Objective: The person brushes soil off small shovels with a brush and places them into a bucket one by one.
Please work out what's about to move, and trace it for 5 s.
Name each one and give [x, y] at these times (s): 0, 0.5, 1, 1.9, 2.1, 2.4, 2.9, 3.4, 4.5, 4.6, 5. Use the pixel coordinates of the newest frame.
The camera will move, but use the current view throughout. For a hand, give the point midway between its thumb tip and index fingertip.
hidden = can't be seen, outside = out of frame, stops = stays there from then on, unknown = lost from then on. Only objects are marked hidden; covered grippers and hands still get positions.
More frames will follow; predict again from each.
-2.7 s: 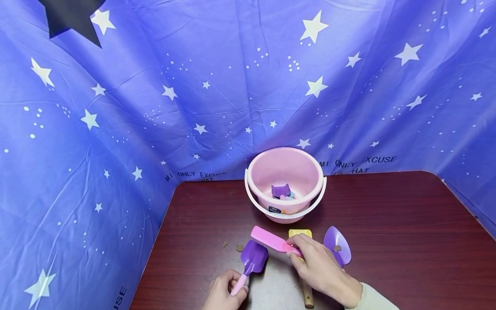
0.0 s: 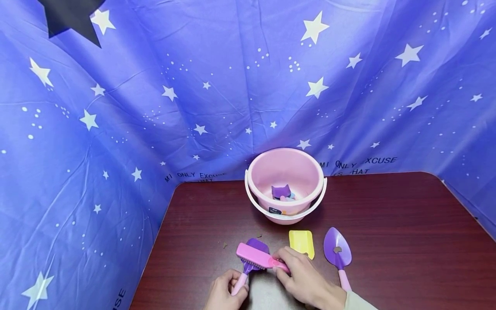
pink brush: [260, 257] [267, 250] [276, 243] [288, 242] [293, 243] [297, 243] [306, 245] [311, 246] [318, 245] stops
square purple shovel with pink handle: [248, 268] [249, 266] [250, 263] [247, 256] [245, 251] [241, 241] [236, 221] [241, 202] [274, 182] [278, 181] [284, 183]
left hand: [252, 288] [251, 289] [251, 291] [247, 282] [243, 276] [239, 266] [233, 247] [238, 226] [267, 197] [269, 195] [278, 189]
right hand: [280, 266] [285, 261] [293, 253] [308, 253] [312, 253] [318, 255] [328, 257] [332, 257] [340, 258] stops

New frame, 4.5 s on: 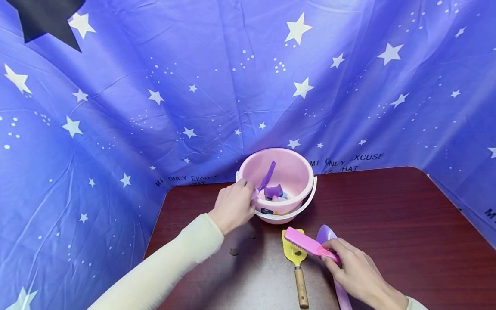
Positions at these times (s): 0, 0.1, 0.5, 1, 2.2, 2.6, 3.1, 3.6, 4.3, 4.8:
square purple shovel with pink handle: [263, 183] [268, 182] [274, 183] [285, 189] [281, 195] stops
left hand: [258, 198] [260, 196] [268, 189] [283, 189] [283, 189] [273, 183] [262, 186] [254, 205] [260, 239] [275, 262]
right hand: [331, 255] [331, 255] [332, 257] [331, 256] [331, 257] [334, 256] [337, 256] [340, 255] stops

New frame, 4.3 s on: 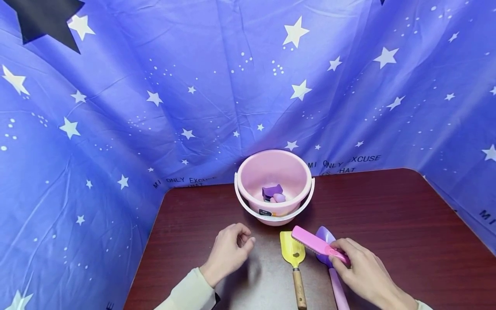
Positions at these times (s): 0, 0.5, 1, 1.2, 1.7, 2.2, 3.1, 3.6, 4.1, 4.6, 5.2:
pink brush: [316, 243] [316, 243] [316, 243] [317, 243] [317, 243] [317, 244] [315, 245] [309, 246] [298, 248] [280, 252] [265, 260]
yellow shovel with wooden handle: [295, 265] [295, 265] [295, 265] [295, 265] [296, 264] [295, 262] [291, 265] [284, 268] [273, 268] [257, 263] [250, 264]
left hand: [258, 240] [273, 264] [293, 278] [300, 282] [307, 283] [299, 280] [289, 282] [281, 284] [270, 285] [256, 281] [249, 282]
right hand: [338, 256] [339, 256] [339, 255] [339, 255] [338, 255] [338, 256] [337, 256] [330, 257] [319, 258] [300, 263] [283, 269]

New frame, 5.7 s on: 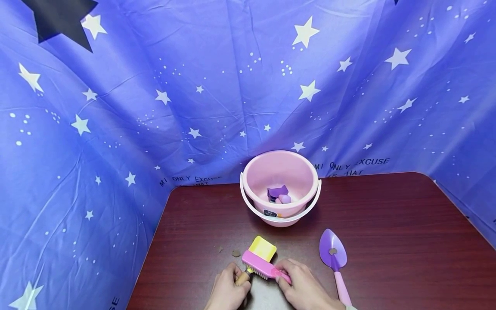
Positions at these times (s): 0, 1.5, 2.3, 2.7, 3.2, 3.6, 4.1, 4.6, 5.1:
pink brush: [265, 267] [277, 244] [260, 263] [264, 261] [272, 250] [277, 245] [288, 239] stops
right hand: [282, 276] [294, 254] [279, 272] [283, 271] [290, 261] [295, 256] [305, 249] stops

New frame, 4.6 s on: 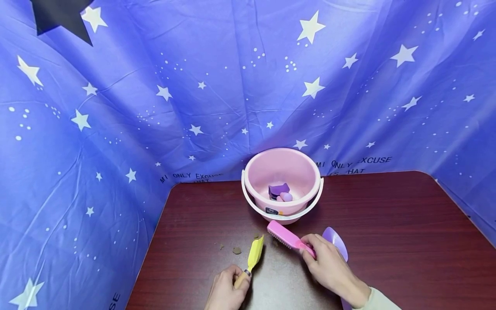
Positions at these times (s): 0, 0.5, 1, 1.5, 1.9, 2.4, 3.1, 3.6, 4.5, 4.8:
pink brush: [290, 238] [287, 239] [280, 244] [269, 252] [262, 260] [269, 252] [279, 244] [271, 249] [272, 248] [276, 246]
right hand: [308, 249] [305, 250] [298, 255] [287, 263] [281, 270] [287, 263] [296, 256] [288, 260] [289, 259] [294, 257]

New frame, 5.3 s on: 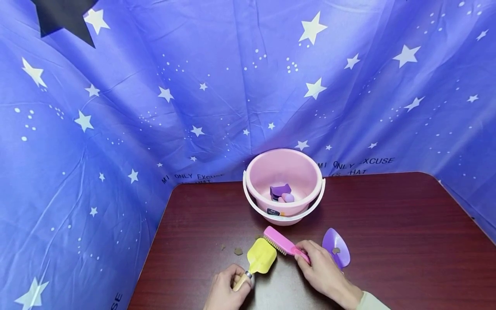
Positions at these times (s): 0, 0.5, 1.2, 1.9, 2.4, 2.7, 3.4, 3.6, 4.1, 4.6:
pink brush: [284, 243] [292, 243] [303, 244] [314, 249] [319, 250] [321, 251] [324, 251] stops
yellow shovel with wooden handle: [257, 263] [253, 259] [240, 236] [237, 201] [258, 185] [270, 182] [276, 185] stops
left hand: [254, 284] [251, 280] [238, 257] [235, 220] [253, 201] [265, 194] [275, 188] stops
right hand: [302, 255] [311, 254] [324, 256] [334, 261] [340, 261] [342, 262] [344, 261] [345, 261] [347, 262] [348, 263]

